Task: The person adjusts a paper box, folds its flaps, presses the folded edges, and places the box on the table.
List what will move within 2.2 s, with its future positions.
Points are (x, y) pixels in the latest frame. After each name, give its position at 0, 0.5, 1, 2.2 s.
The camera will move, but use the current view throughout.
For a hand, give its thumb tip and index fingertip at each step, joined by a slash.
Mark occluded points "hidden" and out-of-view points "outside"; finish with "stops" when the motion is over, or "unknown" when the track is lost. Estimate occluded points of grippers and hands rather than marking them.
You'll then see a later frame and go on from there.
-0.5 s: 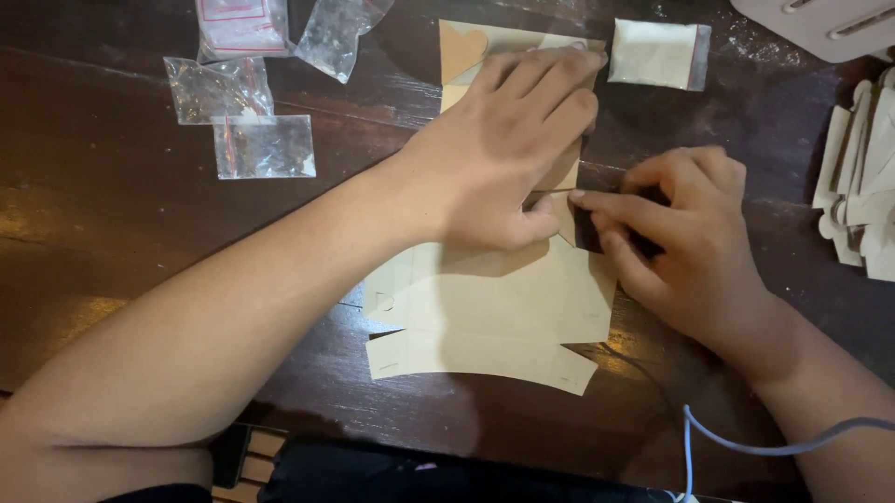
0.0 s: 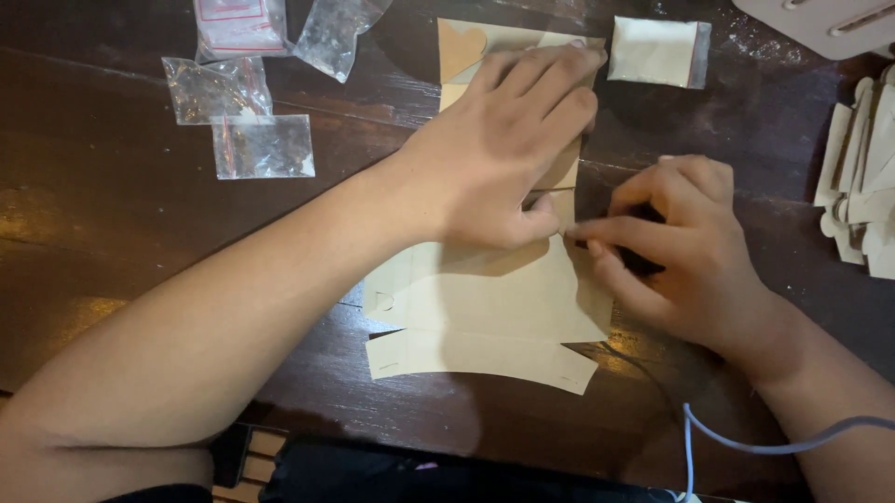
right hand: (591, 235)/(573, 234) (596, 224)/(574, 220) (588, 223)/(571, 195) (575, 247)/(581, 248)

